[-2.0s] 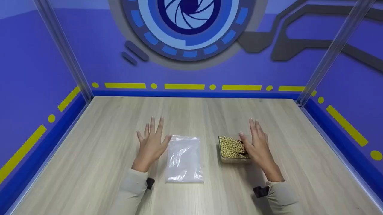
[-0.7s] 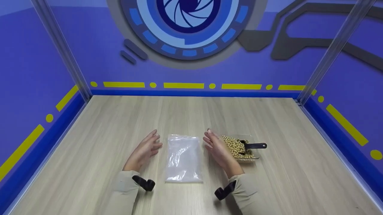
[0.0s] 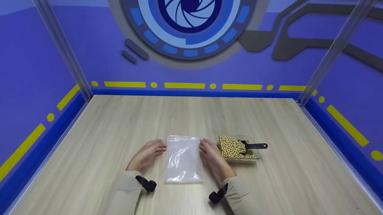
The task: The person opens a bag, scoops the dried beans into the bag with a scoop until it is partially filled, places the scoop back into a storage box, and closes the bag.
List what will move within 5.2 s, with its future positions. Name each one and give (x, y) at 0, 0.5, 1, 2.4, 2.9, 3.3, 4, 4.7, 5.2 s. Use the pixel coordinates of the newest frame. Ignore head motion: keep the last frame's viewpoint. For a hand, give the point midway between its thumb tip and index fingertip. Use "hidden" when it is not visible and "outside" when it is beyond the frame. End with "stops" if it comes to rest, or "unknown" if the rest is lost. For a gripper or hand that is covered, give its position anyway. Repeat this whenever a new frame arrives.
left hand: (165, 145) (168, 148) (169, 150) (179, 137) (183, 136) (185, 136) (187, 136) (189, 135) (190, 134)
right hand: (204, 142) (200, 146) (199, 150) (203, 148) (207, 145) (207, 142) (206, 142) stops

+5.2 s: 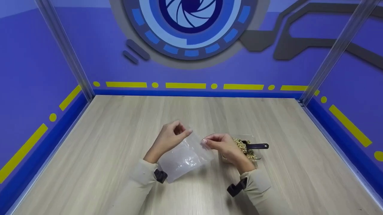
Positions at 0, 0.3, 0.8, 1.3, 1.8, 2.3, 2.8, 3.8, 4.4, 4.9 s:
left hand: (191, 134) (198, 141) (200, 143) (199, 144) (199, 144) (199, 145) (198, 145) (199, 146) (198, 147) (196, 148)

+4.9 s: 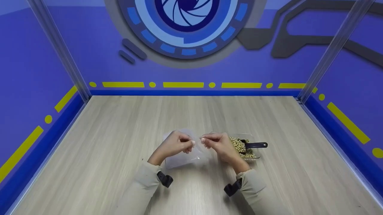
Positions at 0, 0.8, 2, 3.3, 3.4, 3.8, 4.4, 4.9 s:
clear plastic zip bag: (185, 155) (187, 156) (190, 152) (191, 151) (191, 151) (190, 152) stops
left hand: (195, 148) (194, 151) (191, 154) (192, 137) (193, 136) (194, 138) (198, 143) (198, 142)
right hand: (203, 142) (206, 138) (211, 134) (212, 136) (211, 136) (210, 137) stops

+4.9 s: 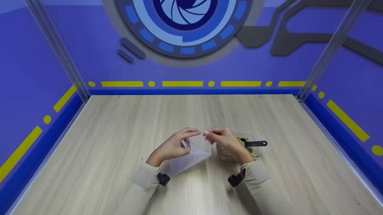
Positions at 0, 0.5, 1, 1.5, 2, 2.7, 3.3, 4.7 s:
right hand: (207, 136) (210, 136) (221, 133) (240, 136) (248, 147) (248, 149) (249, 151) (248, 145)

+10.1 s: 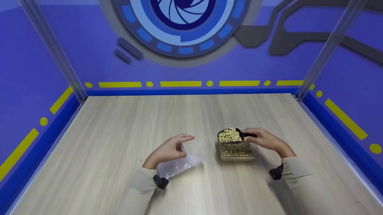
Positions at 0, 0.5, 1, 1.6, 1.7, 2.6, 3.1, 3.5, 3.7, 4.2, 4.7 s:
black plastic scoop: (235, 136) (224, 136) (217, 138) (213, 140) stops
right hand: (243, 138) (232, 138) (225, 140) (222, 141) stops

